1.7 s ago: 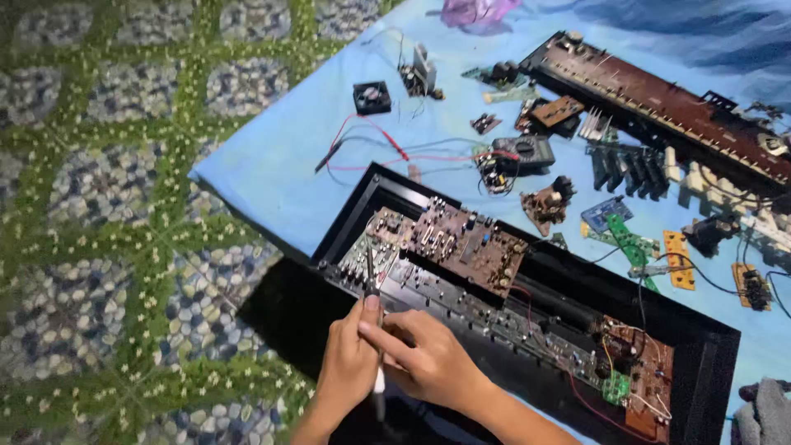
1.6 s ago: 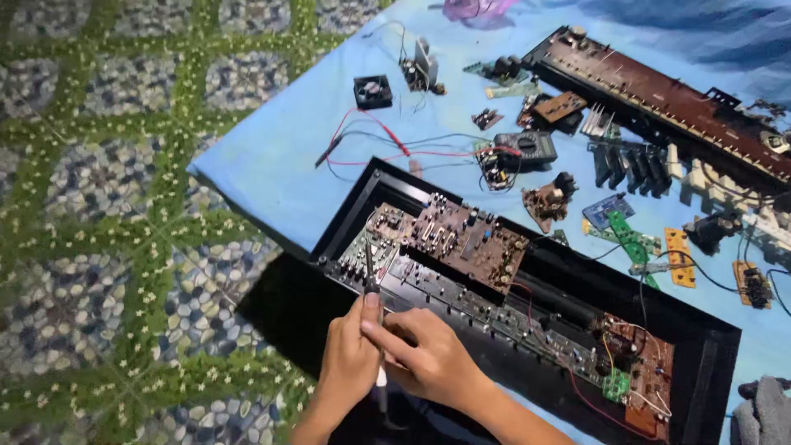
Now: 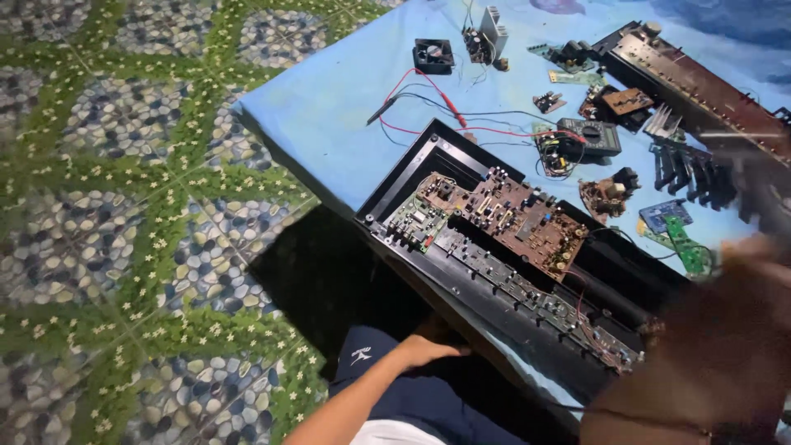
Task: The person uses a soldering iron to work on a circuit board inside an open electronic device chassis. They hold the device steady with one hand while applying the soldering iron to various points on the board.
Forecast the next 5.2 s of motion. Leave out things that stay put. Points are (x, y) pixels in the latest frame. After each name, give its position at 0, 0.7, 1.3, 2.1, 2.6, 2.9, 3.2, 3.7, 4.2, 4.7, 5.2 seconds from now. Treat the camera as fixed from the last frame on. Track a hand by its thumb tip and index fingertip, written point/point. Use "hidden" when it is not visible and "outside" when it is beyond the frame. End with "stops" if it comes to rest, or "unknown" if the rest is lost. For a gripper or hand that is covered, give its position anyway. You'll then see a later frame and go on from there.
grey and white soldering iron: hidden (486, 205) (478, 204) (472, 198) (466, 193) (463, 193) (466, 191) (472, 187) stops
left hand: (460, 351)/(452, 349) (464, 341)/(476, 344) (475, 346)/(471, 332) (475, 338)/(462, 331) (471, 337)/(467, 334) (471, 342)/(456, 334) (471, 342)/(461, 332) (466, 339)/(452, 335) (460, 334)/(454, 330) (456, 342)/(458, 328) (366, 285)/(368, 285)
right hand: (689, 245)/(687, 214) (478, 196)/(476, 199) (473, 197)/(470, 200) (461, 191)/(461, 192) (452, 189)/(458, 190) (453, 189)/(454, 190) (459, 184)/(457, 187) (465, 178)/(462, 185) (468, 177)/(465, 184) (461, 184)/(465, 193) (464, 185)/(469, 195)

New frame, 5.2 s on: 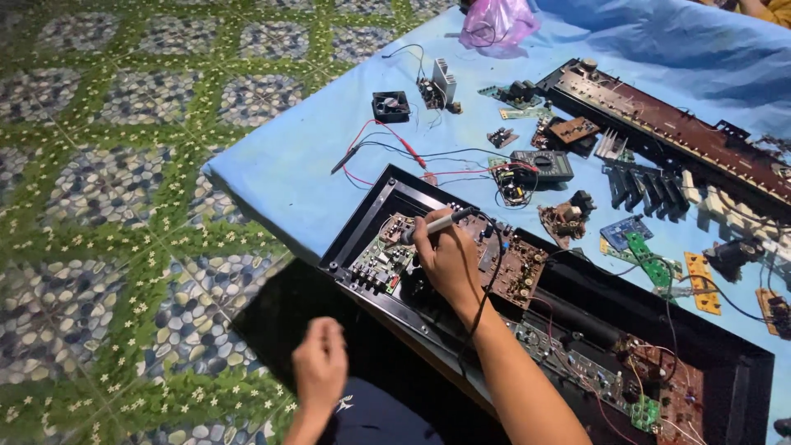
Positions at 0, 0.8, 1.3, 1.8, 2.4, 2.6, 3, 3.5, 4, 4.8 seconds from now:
left hand: (337, 330)/(341, 330) (355, 252)/(338, 229) (349, 253)/(340, 228) stops
right hand: (418, 222)/(425, 231) (418, 217)/(424, 223) (424, 212)/(431, 219) stops

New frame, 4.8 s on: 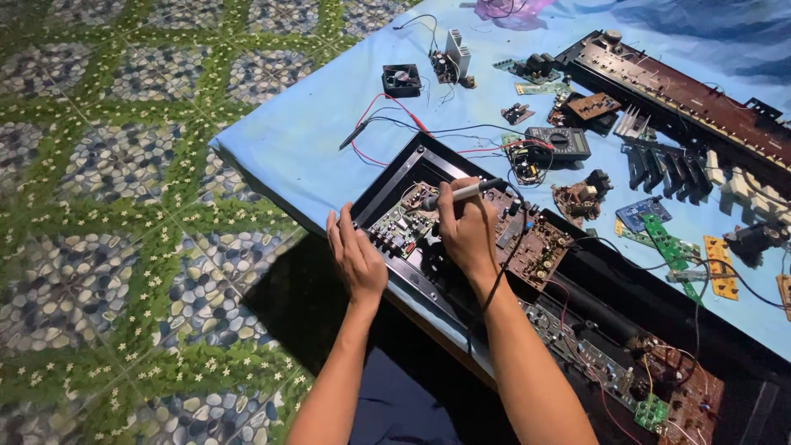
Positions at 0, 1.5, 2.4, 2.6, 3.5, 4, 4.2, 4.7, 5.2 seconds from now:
grey and white soldering iron: (454, 195) (474, 192) stops
right hand: (440, 181)/(443, 191) (463, 177)/(467, 186) (461, 175)/(465, 185) (461, 175)/(465, 185) (459, 176)/(467, 185) stops

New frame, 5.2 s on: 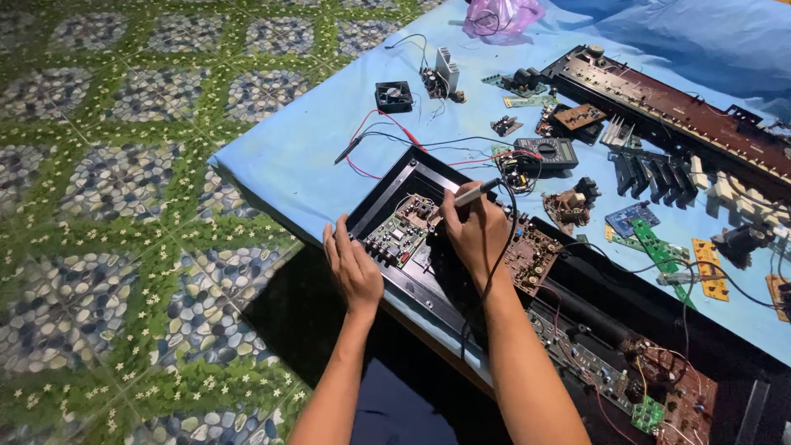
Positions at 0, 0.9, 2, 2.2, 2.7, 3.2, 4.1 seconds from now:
grey and white soldering iron: (461, 200) (461, 198) (460, 199) (464, 199) (444, 204) stops
right hand: (446, 191)/(459, 196) (447, 190)/(460, 194) (444, 189)/(457, 196) (443, 186)/(455, 195) (423, 196)/(437, 201) stops

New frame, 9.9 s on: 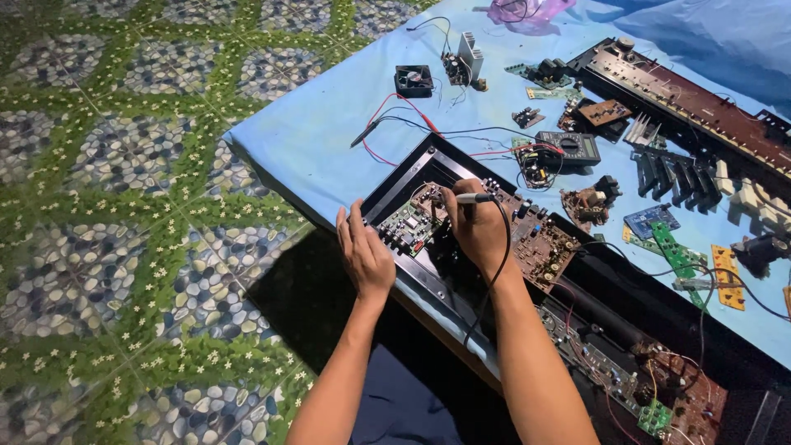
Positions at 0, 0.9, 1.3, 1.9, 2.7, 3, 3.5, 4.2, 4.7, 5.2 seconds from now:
grey and white soldering iron: (462, 199) (463, 197) (501, 199) (524, 205) (518, 205) (518, 202) (520, 204) stops
right hand: (445, 189)/(454, 195) (442, 190)/(452, 194) (474, 188)/(486, 193) (501, 191)/(514, 198) (496, 190)/(508, 197) (497, 189)/(509, 195) (498, 190)/(510, 197) stops

